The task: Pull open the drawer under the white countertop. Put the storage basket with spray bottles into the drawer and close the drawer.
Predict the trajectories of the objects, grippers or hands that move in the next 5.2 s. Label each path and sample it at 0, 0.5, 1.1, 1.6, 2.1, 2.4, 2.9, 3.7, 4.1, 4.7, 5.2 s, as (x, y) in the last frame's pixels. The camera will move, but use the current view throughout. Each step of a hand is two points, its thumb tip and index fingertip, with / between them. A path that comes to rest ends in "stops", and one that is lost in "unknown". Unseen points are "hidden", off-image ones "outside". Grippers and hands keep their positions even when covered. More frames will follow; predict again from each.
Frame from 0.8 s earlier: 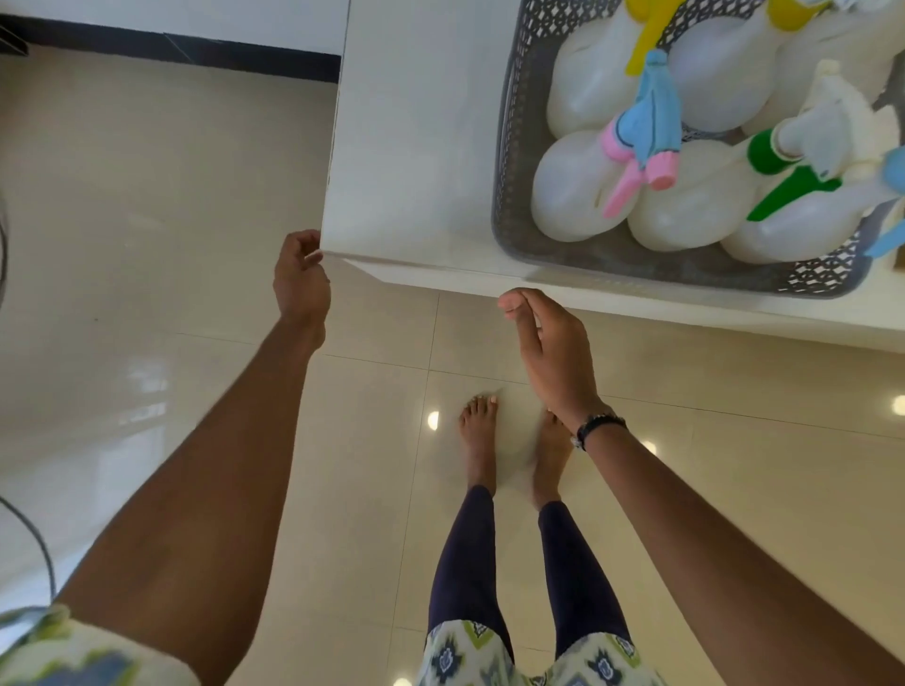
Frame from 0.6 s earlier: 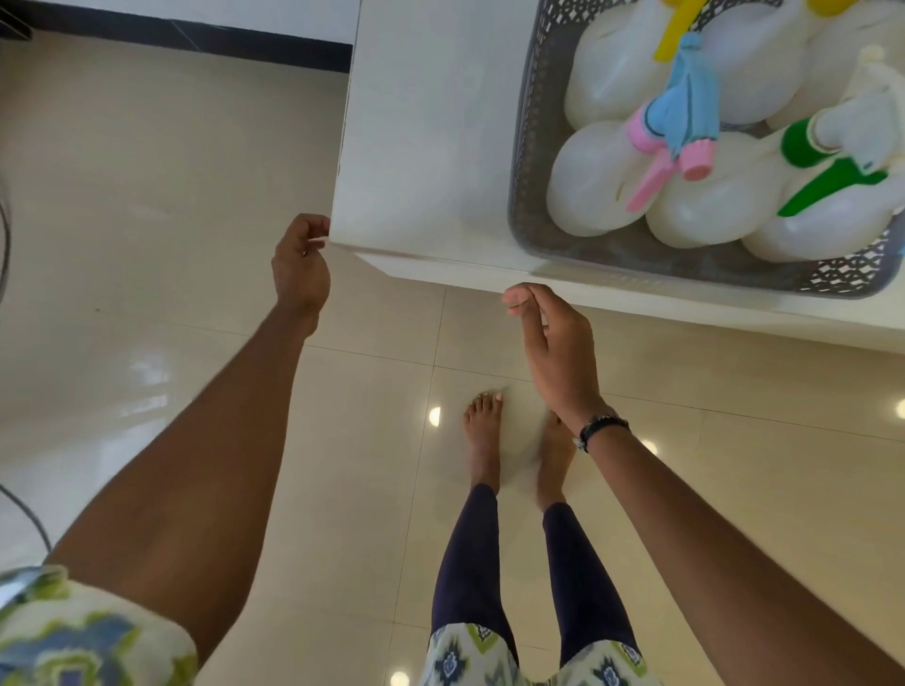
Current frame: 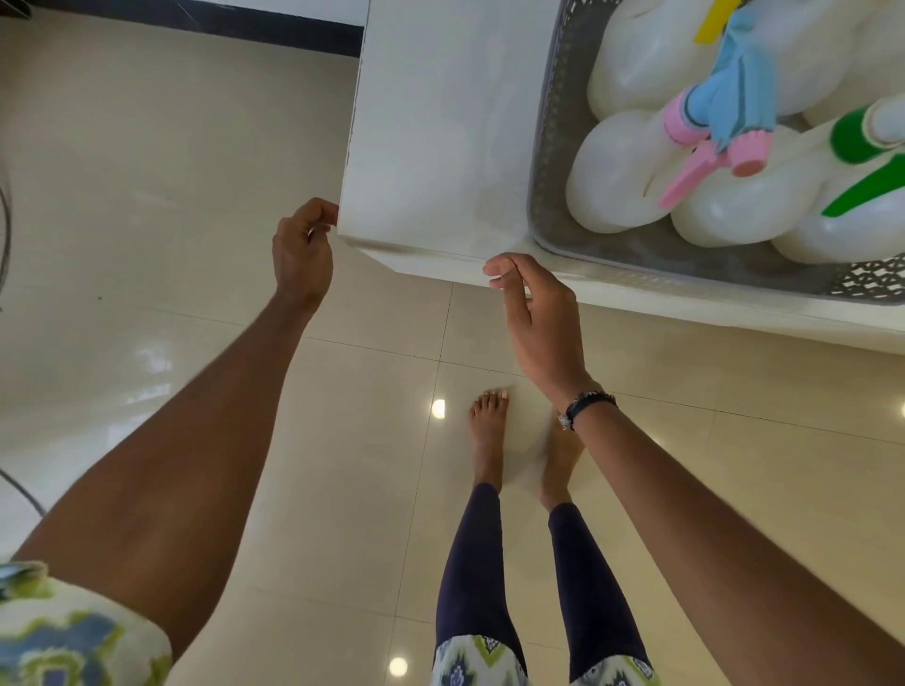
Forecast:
white drawer: (615, 294) (617, 331) (600, 371) (602, 414) (591, 435) (588, 433) (610, 457) stops
gray basket with spray bottles: (742, 120) (742, 120) (742, 120) (742, 120) (742, 120) (742, 120) (742, 120) (754, 129) (757, 270) (642, 481) (604, 429)
left hand: (315, 245)/(348, 226) (314, 352)/(340, 343) (589, 431)/(567, 406) (568, 509)/(548, 480) (552, 556)/(538, 526) (550, 564)/(534, 533) (523, 321)/(502, 291) (530, 125)/(538, 118) (485, 248)/(500, 227) (438, 433)/(444, 428) (445, 401)/(451, 400)
right hand: (512, 267)/(493, 269) (556, 310)/(536, 306) (624, 422)/(610, 406) (606, 504)/(595, 473) (593, 558)/(583, 525) (588, 566)/(582, 532) outside outside outside (736, 496)/(728, 493) (676, 442)/(668, 440)

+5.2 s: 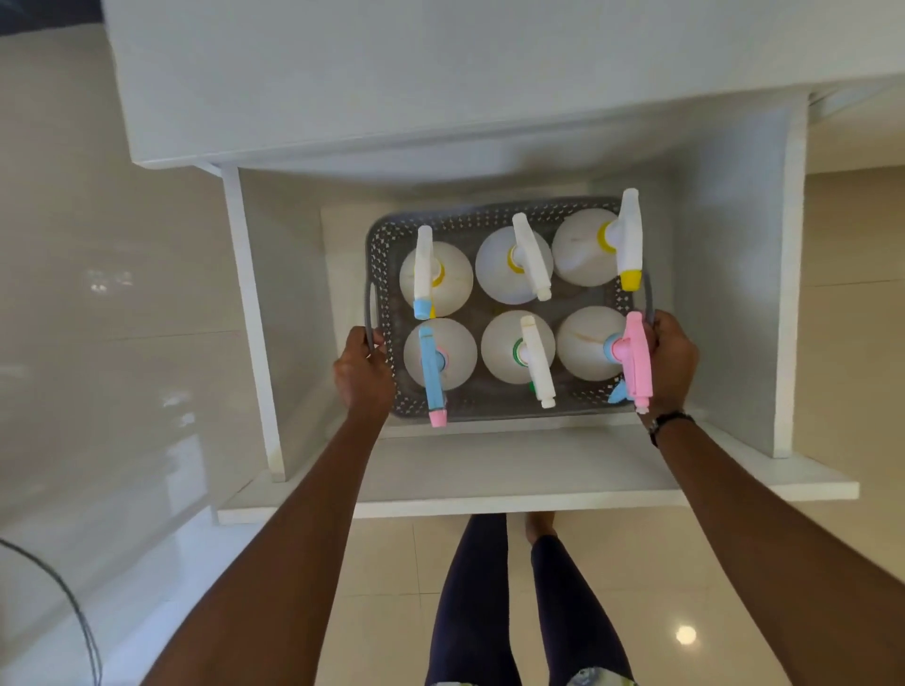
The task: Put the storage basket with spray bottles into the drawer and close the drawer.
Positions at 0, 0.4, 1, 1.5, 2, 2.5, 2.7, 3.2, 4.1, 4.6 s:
white drawer: (520, 318) (520, 318) (520, 318) (520, 318) (525, 338) (525, 305) (522, 285) (521, 246) (511, 185) (515, 165)
gray basket with spray bottles: (509, 311) (521, 298) (568, 364) (568, 364) (568, 364) (568, 364) (568, 364) (568, 364) (568, 364) hidden
left hand: (370, 347)/(379, 345) (383, 337)/(388, 338) (391, 352)/(378, 326) (483, 477)/(455, 424) (492, 476)/(464, 423) (494, 427)/(462, 371) (487, 395)/(462, 341) (498, 320)/(470, 262) (477, 172)/(469, 79) unknown
right hand: (646, 328)/(637, 328) (642, 321)/(633, 317) (645, 340)/(646, 319) (610, 450)/(624, 407) (573, 459)/(591, 404) (579, 410)/(593, 351) (580, 374)/(595, 318) (579, 292)/(596, 229) (605, 160)/(585, 81) (635, 136)/(589, 72)

